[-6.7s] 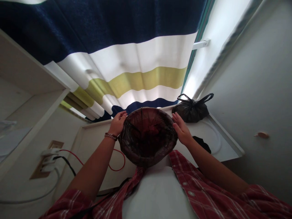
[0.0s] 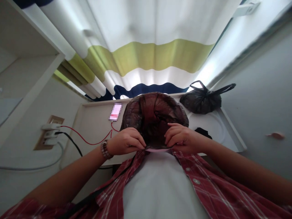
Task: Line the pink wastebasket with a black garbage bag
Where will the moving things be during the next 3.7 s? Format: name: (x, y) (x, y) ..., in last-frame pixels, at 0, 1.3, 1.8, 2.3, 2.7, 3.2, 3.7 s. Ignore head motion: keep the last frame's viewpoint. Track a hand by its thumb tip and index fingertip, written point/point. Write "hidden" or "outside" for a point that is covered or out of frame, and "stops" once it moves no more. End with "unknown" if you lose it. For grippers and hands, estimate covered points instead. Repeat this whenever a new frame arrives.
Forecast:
left hand: (142, 148)/(144, 151) (143, 149)/(146, 143) (134, 110)/(131, 100) (125, 107)/(128, 107) (126, 121)/(130, 119) (120, 115)/(124, 115) (134, 106)/(133, 100)
right hand: (172, 147)/(170, 150) (178, 145)/(182, 135) (178, 112)/(182, 96) (178, 111)/(178, 103) unknown

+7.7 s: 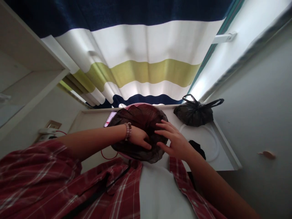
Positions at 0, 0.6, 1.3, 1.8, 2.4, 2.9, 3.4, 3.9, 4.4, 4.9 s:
black garbage bag liner: (141, 130) (136, 135) (139, 134) (141, 134) (142, 137) (140, 138) (136, 137) (139, 137) (137, 139) (137, 136)
pink wastebasket: (141, 130) (136, 132) (139, 132) (140, 132) (141, 137) (140, 138) (136, 137) (139, 138) (137, 139) (137, 137)
left hand: (147, 153)/(147, 147) (125, 167)/(131, 155) (120, 110)/(119, 111) (119, 108)/(120, 112) (118, 111)/(118, 109) (124, 115)/(127, 109) (122, 108)/(126, 110) (125, 107)/(125, 113) (126, 104)/(127, 108) (128, 111)/(131, 105)
right hand: (159, 146)/(155, 136) (155, 144)/(154, 133) (151, 107)/(153, 107) (154, 106)/(154, 110) (156, 107)/(158, 105) (150, 116)/(148, 106) (134, 161)/(133, 155) (143, 171)/(147, 165) (140, 178)/(148, 166) (141, 171)/(148, 161)

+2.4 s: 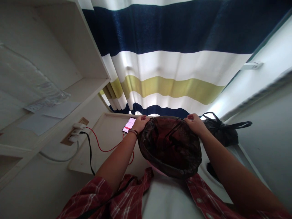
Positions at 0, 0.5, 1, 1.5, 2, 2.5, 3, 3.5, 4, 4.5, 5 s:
black garbage bag liner: (170, 147) (169, 147) (169, 145) (169, 146) (168, 147) (169, 144) (174, 133) (173, 136) (173, 147) (173, 145) (171, 133)
pink wastebasket: (168, 147) (169, 147) (169, 146) (169, 147) (168, 148) (169, 145) (174, 136) (173, 137) (173, 148) (173, 146) (171, 134)
left hand: (150, 118)/(148, 116) (155, 123)/(158, 117) (154, 116)/(155, 118) (155, 115)/(152, 120) (158, 112)/(156, 116) (161, 120)/(162, 114) (172, 159)/(167, 154) (166, 165)/(165, 157) (162, 123)/(165, 117) (162, 120)/(162, 118) (161, 113)/(159, 112)
right hand: (185, 120)/(187, 118) (180, 127)/(178, 118) (175, 168)/(170, 162) (177, 182)/(178, 176) (178, 188)/(182, 177) (176, 181)/(180, 173) (179, 164)/(185, 160) (183, 171)/(188, 164) (188, 126)/(186, 117) (189, 124)/(187, 122) (189, 116)/(190, 114)

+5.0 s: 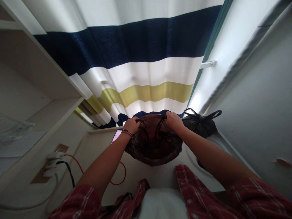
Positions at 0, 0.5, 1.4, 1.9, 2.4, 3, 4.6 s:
left hand: (141, 121)/(140, 121) (141, 121)/(140, 120) (141, 119)/(140, 121) (140, 118)/(139, 124) (155, 150)/(154, 148) (162, 174)/(162, 164) (159, 173)/(154, 166)

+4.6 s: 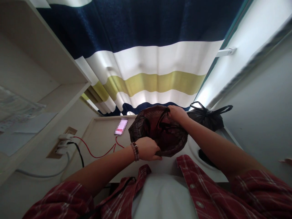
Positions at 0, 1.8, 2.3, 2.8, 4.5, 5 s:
black garbage bag liner: (159, 131) (164, 128) (167, 128) (163, 131) (155, 134) (157, 134)
pink wastebasket: (159, 132) (164, 129) (166, 129) (163, 131) (155, 135) (158, 134)
right hand: (168, 112)/(169, 111) (185, 115)/(184, 118) (191, 123)/(192, 127) (188, 124)/(190, 123) (168, 126)/(173, 112) (169, 126)/(173, 112)

